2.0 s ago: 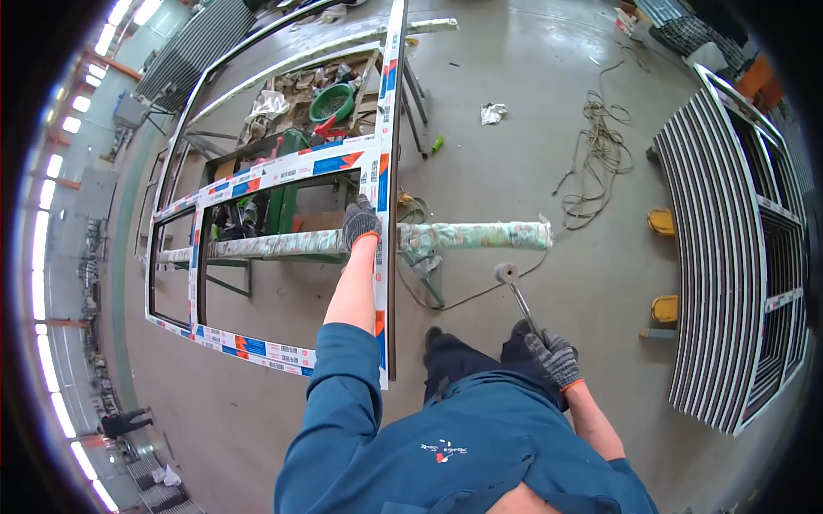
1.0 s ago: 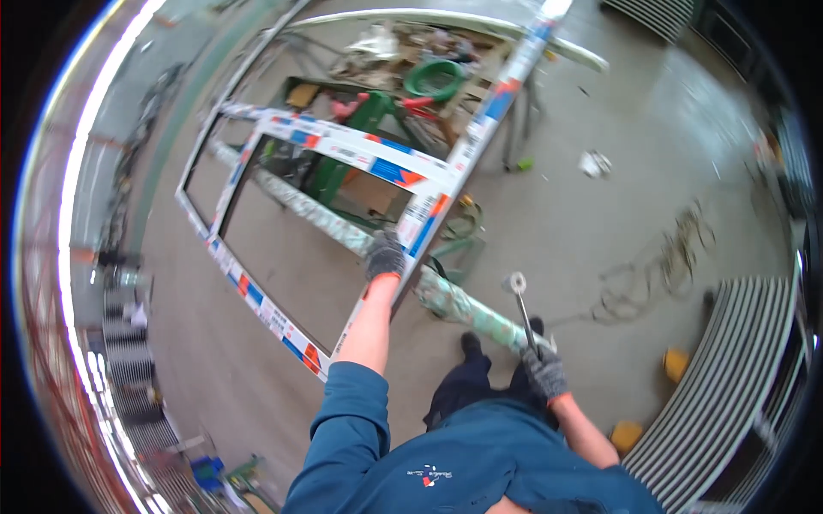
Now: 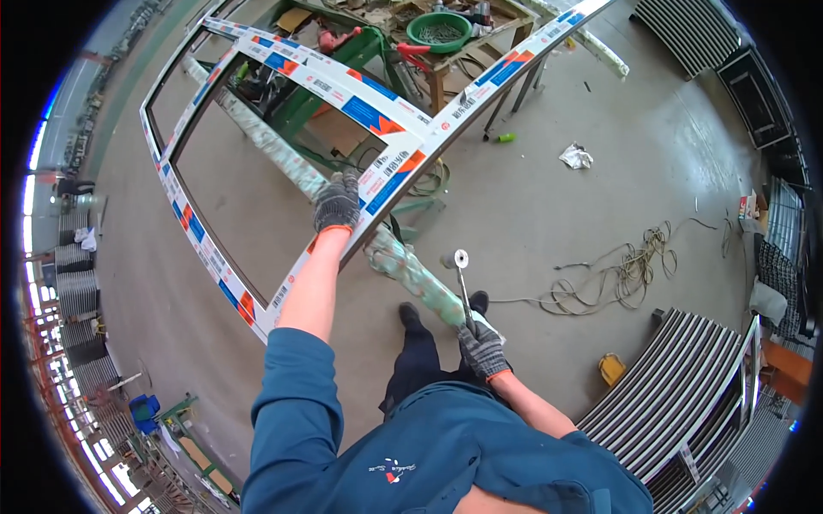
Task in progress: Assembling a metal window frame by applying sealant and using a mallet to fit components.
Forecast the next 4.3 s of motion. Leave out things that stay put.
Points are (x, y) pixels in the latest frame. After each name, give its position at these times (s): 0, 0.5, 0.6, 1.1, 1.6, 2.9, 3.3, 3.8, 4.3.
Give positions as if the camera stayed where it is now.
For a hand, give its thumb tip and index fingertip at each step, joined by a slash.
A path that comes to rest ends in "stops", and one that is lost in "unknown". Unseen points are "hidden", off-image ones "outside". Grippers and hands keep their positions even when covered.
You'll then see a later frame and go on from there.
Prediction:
small steel-handled hammer: (464, 288) (466, 287) (466, 288) (473, 286) (479, 276) (483, 273) (392, 209) (361, 165) (324, 178)
small window sash with printed film: (273, 164) (267, 171) (273, 172) (281, 170) (257, 181) (244, 179) (246, 168) (250, 161) (243, 173)
left hand: (350, 173)/(340, 181) (345, 171)/(341, 183) (348, 173)/(344, 185) (349, 180)/(350, 176) (301, 244)/(298, 254) (306, 262)/(307, 264) (311, 266)/(309, 269) (319, 273)/(324, 268) (308, 283)/(310, 279)
right hand: (461, 329)/(461, 324) (461, 332)/(459, 326) (462, 332)/(459, 326) (462, 330)/(463, 325) (477, 317)/(477, 320) (475, 313)/(477, 313) (406, 259)/(413, 259) (392, 187)/(393, 178) (354, 189)/(360, 180)

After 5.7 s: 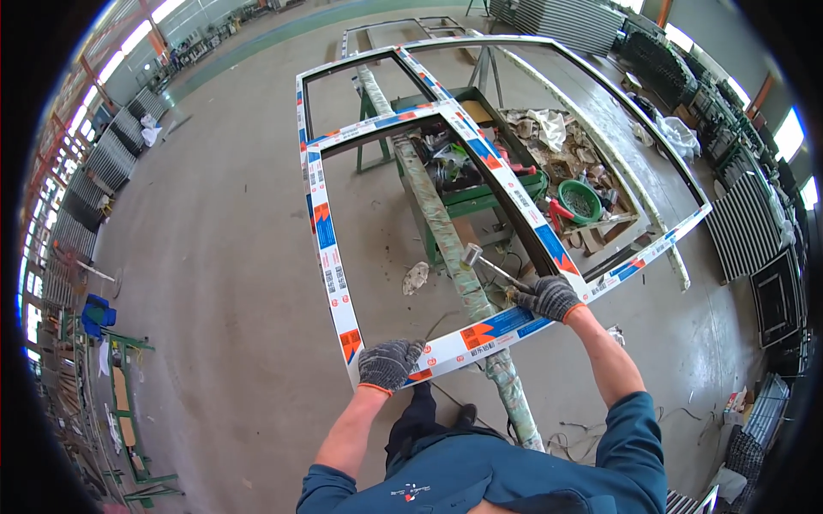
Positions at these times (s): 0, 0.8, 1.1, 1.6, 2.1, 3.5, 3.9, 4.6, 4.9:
small steel-handled hammer: (496, 270) (484, 266) (483, 268) (473, 268) (468, 270) (472, 270) (475, 282) (452, 293) (428, 322)
small window sash with printed film: (424, 234) (412, 223) (429, 223) (439, 226) (434, 229) (415, 245) (420, 238) (407, 208) (415, 218)
left hand: (420, 347)/(408, 350) (415, 341)/(407, 340) (410, 337)/(401, 336) (393, 330)/(382, 335) (399, 354)/(391, 344) (446, 378)/(432, 330) (334, 365)/(335, 341) (342, 220)/(348, 209) (352, 243)/(363, 235)
right hand: (519, 298)/(536, 302) (500, 293)/(519, 297) (494, 287)/(511, 295) (485, 294)/(496, 297) (487, 301)/(497, 306) (468, 314)/(474, 306) (468, 320)/(478, 314) (418, 318)/(427, 316) (388, 339)/(394, 338)

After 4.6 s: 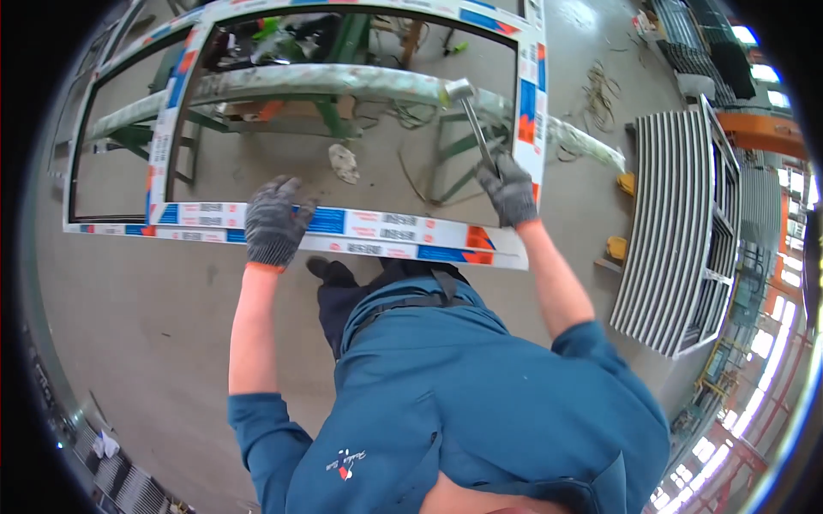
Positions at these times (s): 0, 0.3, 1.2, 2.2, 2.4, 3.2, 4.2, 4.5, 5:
small steel-handled hammer: (475, 126) (476, 167) (298, 22) (256, 17) (263, 2) (255, 28) (180, 162) (179, 174) (191, 191)
small window sash with printed film: (347, 109) (345, 114) (270, 107) (259, 97) (264, 95) (271, 104) (277, 110) (282, 109) (309, 97)
left hand: (310, 203)/(295, 190) (340, 205)/(331, 187) (244, 74)/(232, 52) (239, 74)/(233, 53) (242, 77)/(233, 54) (236, 88)/(233, 66) (261, 184)/(269, 193) (281, 178)/(289, 182) (306, 168)/(315, 170)
right hand: (478, 174)/(480, 165) (474, 218)/(470, 212) (308, 59)/(318, 56) (270, 16)/(268, 9) (292, 19)/(283, 12) (261, 49)/(269, 58) (203, 176)/(210, 168) (195, 187)/(201, 182) (205, 184)/(209, 176)

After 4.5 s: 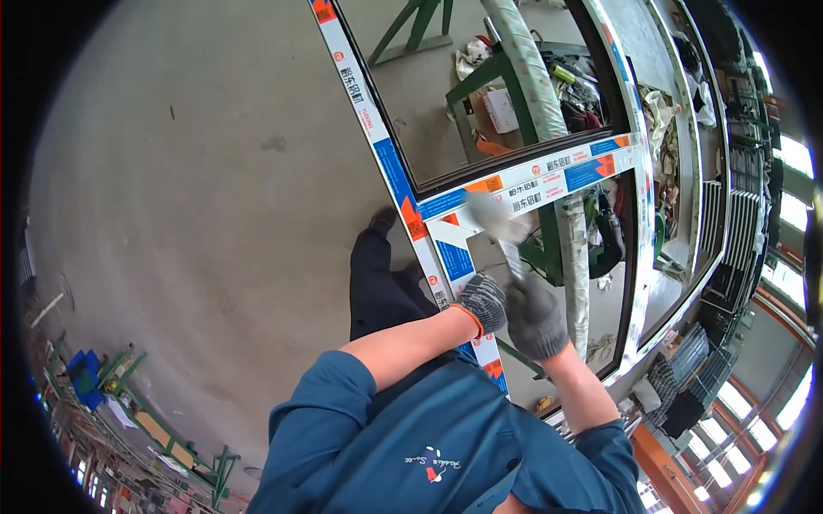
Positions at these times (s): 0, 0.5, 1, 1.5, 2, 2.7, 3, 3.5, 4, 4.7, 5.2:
small steel-handled hammer: (507, 244) (477, 248) (472, 250) (498, 243) (504, 239) (564, 245) (585, 276) (589, 217) (593, 213) hidden hidden
small window sash with printed film: (559, 289) (566, 291) (566, 285) (558, 290) (560, 290) (575, 298) (583, 308) (559, 300) (558, 302) (575, 296) (578, 305)
left hand: (500, 309)/(495, 310) (505, 308)/(502, 309) (519, 301)/(522, 305) (503, 305)/(495, 306) (495, 314)/(486, 313) (483, 312)/(476, 301) (528, 212)/(556, 180) (511, 184)/(540, 143) (509, 183)/(531, 137) (501, 174)/(484, 161) (499, 194)/(481, 176)
right hand: (509, 298)/(515, 301) (505, 291)/(510, 285) (500, 284)/(508, 281) (517, 279)/(521, 283) (512, 271)/(521, 277) (547, 291)/(551, 290) (565, 306)/(570, 305) (576, 233)/(578, 228) (579, 231)/(585, 228) (514, 192)/(513, 197) (526, 191)/(518, 196)

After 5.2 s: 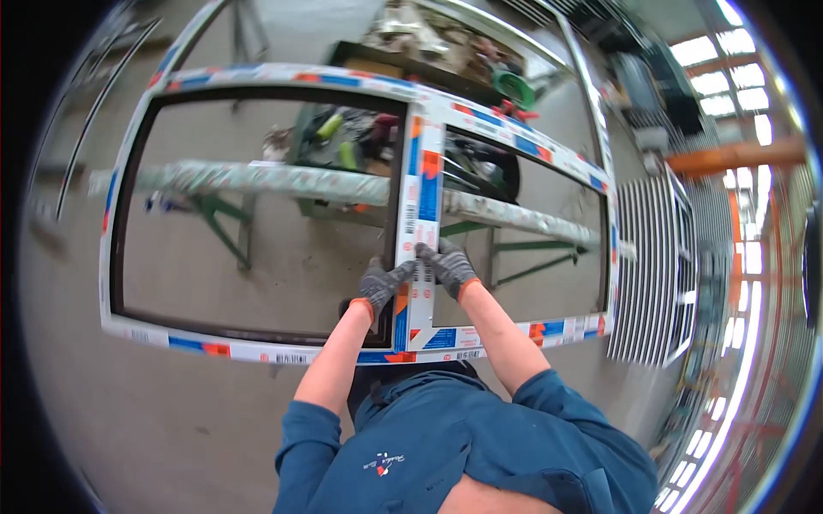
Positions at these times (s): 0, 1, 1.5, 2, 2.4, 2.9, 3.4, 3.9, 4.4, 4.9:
small window sash with printed film: (521, 238) (524, 245) (530, 254) (535, 246) (551, 242) stops
left hand: (401, 268)/(380, 264) (488, 327)/(491, 291) (524, 332)/(527, 304) (529, 338)/(531, 311) (550, 325)/(549, 292) (591, 247)/(584, 226) (582, 252)/(584, 231) (577, 242)/(575, 241) (569, 253)/(567, 257) (572, 254)/(568, 266)
right hand: (409, 249)/(409, 249) (526, 324)/(525, 322) (546, 360)/(542, 360) (551, 353)/(547, 352) (544, 388)/(542, 391) (563, 398)/(565, 399) (609, 315)/(608, 316) (626, 274)/(624, 277) (619, 168)/(617, 169) (595, 125)/(589, 124)

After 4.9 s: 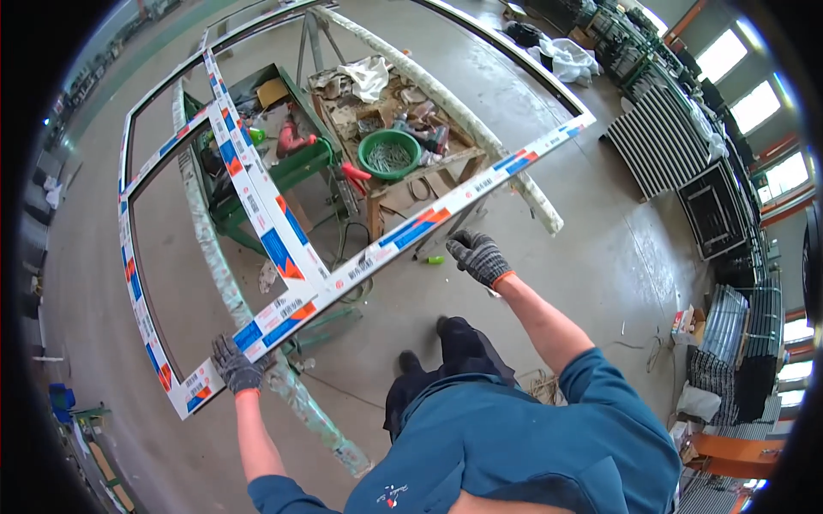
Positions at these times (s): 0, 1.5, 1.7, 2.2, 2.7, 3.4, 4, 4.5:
orange mallet with wooden handle: (433, 137) (428, 134) (393, 131) (333, 206) (295, 309) (304, 287) (312, 319) (336, 334)
left hand: (269, 362)/(223, 335) (246, 392)/(232, 382) (250, 383)/(233, 370) (265, 352)/(235, 338) outside outside (281, 508)/(284, 506) (192, 448)/(193, 448)
right hand: (451, 242)/(452, 242) (430, 147)/(438, 145) (399, 140)/(404, 137) (341, 226)/(343, 225) (295, 337)/(294, 323) (291, 307)/(306, 302) (293, 329)/(313, 324) (319, 339)/(335, 340)

